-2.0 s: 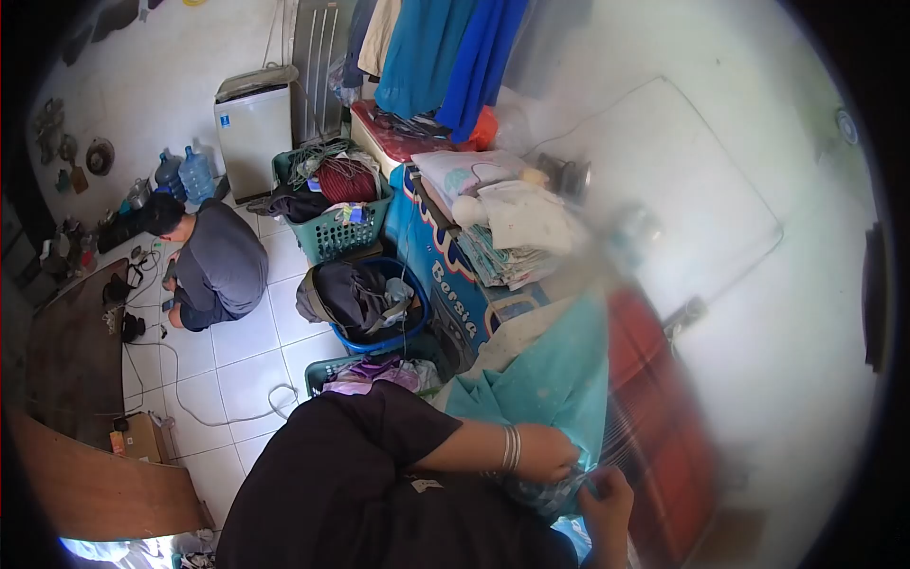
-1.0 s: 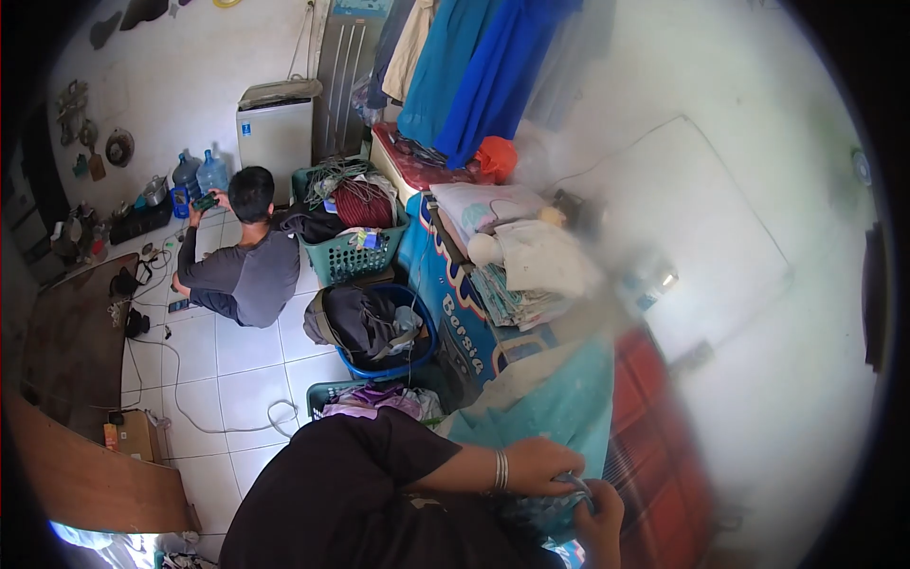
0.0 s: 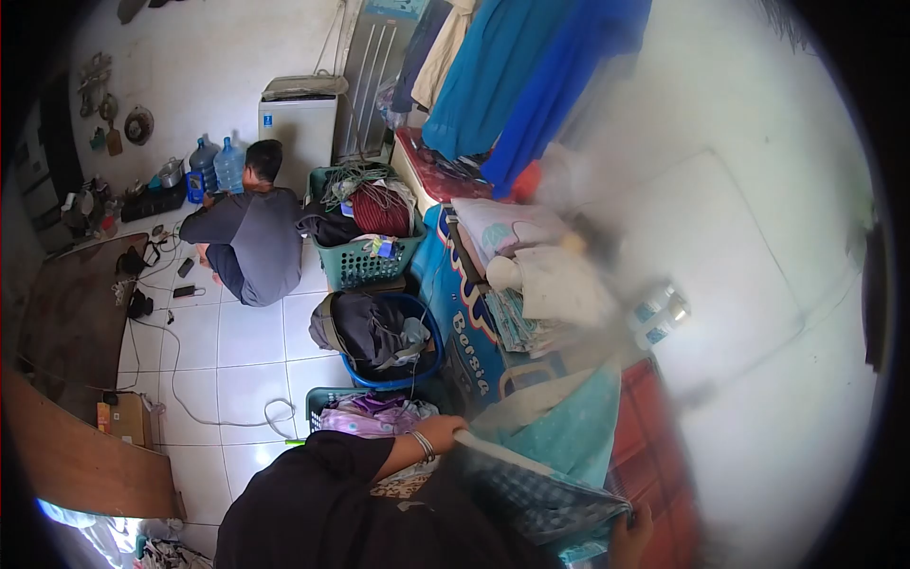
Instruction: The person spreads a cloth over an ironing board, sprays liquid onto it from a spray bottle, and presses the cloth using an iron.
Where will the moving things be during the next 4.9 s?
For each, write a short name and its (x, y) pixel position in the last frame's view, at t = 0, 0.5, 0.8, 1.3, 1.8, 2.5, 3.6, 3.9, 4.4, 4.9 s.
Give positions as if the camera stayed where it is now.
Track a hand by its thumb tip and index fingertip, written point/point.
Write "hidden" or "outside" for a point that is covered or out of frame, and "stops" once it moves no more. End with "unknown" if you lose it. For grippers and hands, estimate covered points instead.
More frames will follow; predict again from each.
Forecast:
teal and cream patterned bedsheet: (552, 458) (551, 449) (552, 444) (547, 436) (549, 433) (539, 443) (528, 448) (527, 453) (528, 459) (542, 514)
left hand: (456, 435)/(461, 429) (484, 476)/(500, 470) (478, 484)/(485, 478) (439, 467)/(440, 464) (406, 446)/(405, 438) (423, 426)/(422, 419) (396, 460)/(401, 455) (394, 472)/(396, 466) (402, 455)/(397, 443) (412, 452)/(409, 441)
right hand: (626, 506)/(626, 512) (616, 501)/(618, 504) (594, 496)/(595, 501) (577, 496)/(577, 498) (575, 487)/(577, 489) (576, 490)/(580, 491) (578, 499)/(584, 498) (577, 501)/(584, 498) (576, 508)/(580, 506) (621, 564)/(626, 555)

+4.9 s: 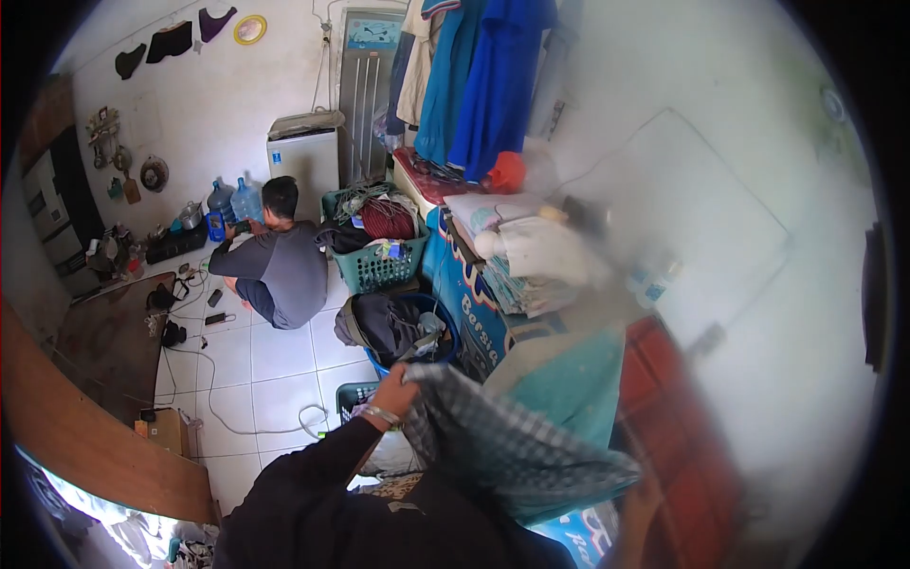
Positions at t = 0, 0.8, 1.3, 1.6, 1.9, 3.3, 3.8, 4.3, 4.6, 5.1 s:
teal and cream patterned bedsheet: (537, 427) outside outside outside outside outside outside outside outside outside
left hand: (417, 382)/(414, 375) outside (580, 475)/(581, 457) (498, 471)/(502, 462) (462, 464)/(467, 451) (392, 473)/(391, 459) (448, 548)/(468, 546) (428, 544)/(432, 535) (419, 509)/(420, 503) (460, 519)/(459, 511)

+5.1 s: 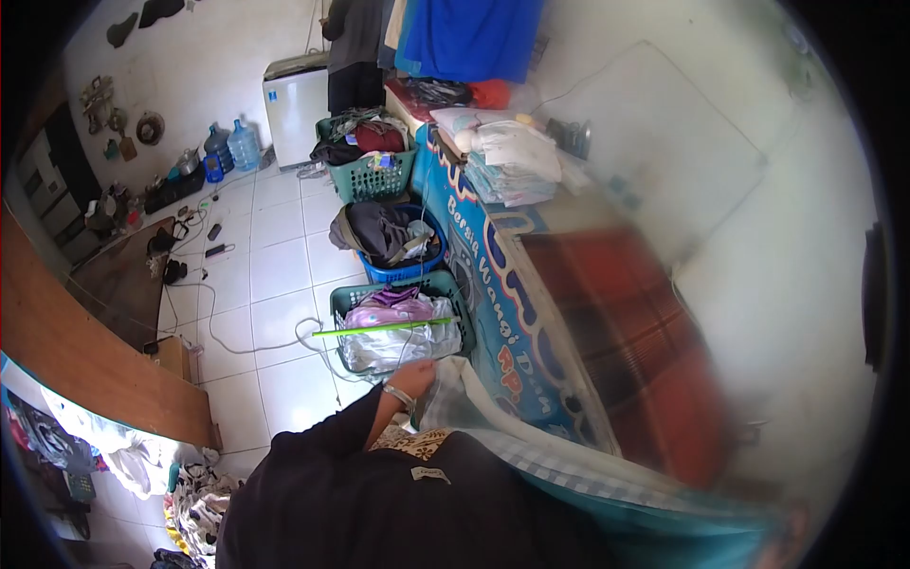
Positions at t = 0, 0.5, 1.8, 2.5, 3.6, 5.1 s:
teal and cream patterned bedsheet: (583, 472) (559, 456) (599, 449) (596, 485) (585, 493) (601, 346)
left hand: (438, 369)/(438, 366) (369, 359)/(363, 362) (389, 350)/(381, 347) (382, 419)/(376, 410) (392, 338)/(388, 337) (365, 28)/(387, 18)
right hand: (776, 532)/(776, 517) (769, 514)/(767, 506) (774, 514)/(772, 506) (773, 522)/(769, 510) (759, 542)/(761, 533) (764, 435)/(752, 437)

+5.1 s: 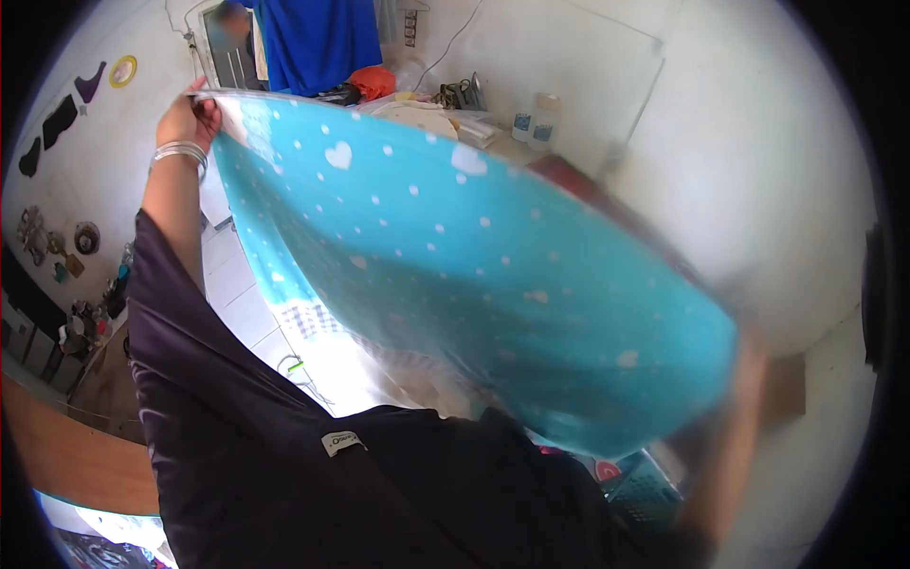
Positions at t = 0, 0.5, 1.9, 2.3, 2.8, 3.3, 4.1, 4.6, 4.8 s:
teal and cream patterned bedsheet: (462, 284) (365, 378) (284, 255) (328, 240) (352, 281) (340, 279) (341, 293) (359, 306) (342, 289)
left hand: (190, 95)/(206, 77) (122, 163)/(132, 155) (223, 235)/(222, 224) (335, 225)/(359, 229) (348, 234)/(354, 257) (333, 226)/(349, 248) (314, 280)/(316, 294) (345, 269)/(354, 278) (361, 259)/(392, 259)
right hand: (746, 316)/(733, 321) (642, 499)/(638, 483) (440, 221)/(455, 226) (321, 185)/(344, 205) (377, 270)/(396, 260) (362, 275)/(370, 272) (371, 280)/(390, 293) (403, 292)/(419, 303) (365, 238)/(384, 252)

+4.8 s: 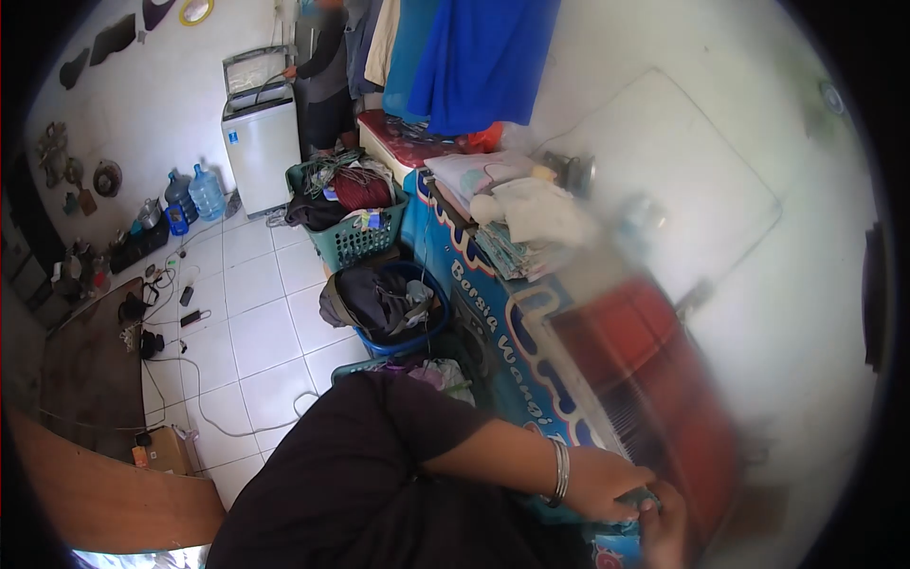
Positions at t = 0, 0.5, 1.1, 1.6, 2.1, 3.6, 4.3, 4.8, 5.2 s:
teal and cream patterned bedsheet: (590, 519) (594, 519) (588, 510) (561, 483) (538, 407) outside (742, 375) (753, 396) (756, 443)
left hand: (637, 512)/(635, 491) (631, 496)/(616, 504) (609, 506)/(597, 490) (611, 469)/(599, 463) (620, 358)/(614, 364) unknown
right hand: (649, 496)/(644, 496) (635, 502)/(626, 500) (637, 473)/(637, 498) (593, 481)/(587, 471) (553, 461)/(555, 453) outside (608, 529)/(609, 515) (684, 534)/(688, 533) outside

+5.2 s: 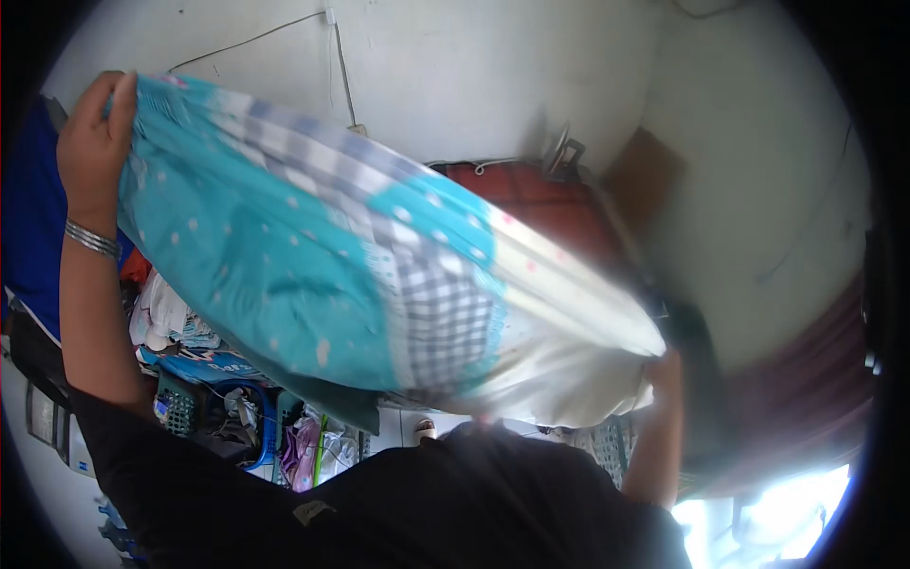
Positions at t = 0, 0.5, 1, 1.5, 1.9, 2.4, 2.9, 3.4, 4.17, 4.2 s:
teal and cream patterned bedsheet: (384, 277) (394, 345) (301, 69) (387, 231) (403, 228) (409, 213) (399, 195) (391, 220) stops
left hand: (138, 80)/(126, 77) (162, 194)/(148, 187) unknown
right hand: (647, 353)/(650, 342) (636, 207)/(630, 188) outside (550, 276)/(551, 263) (552, 261)/(564, 261) (559, 174)/(556, 182) (560, 144)/(554, 147) (531, 230)/(539, 225) (565, 208)/(568, 205) (567, 208)/(572, 205)

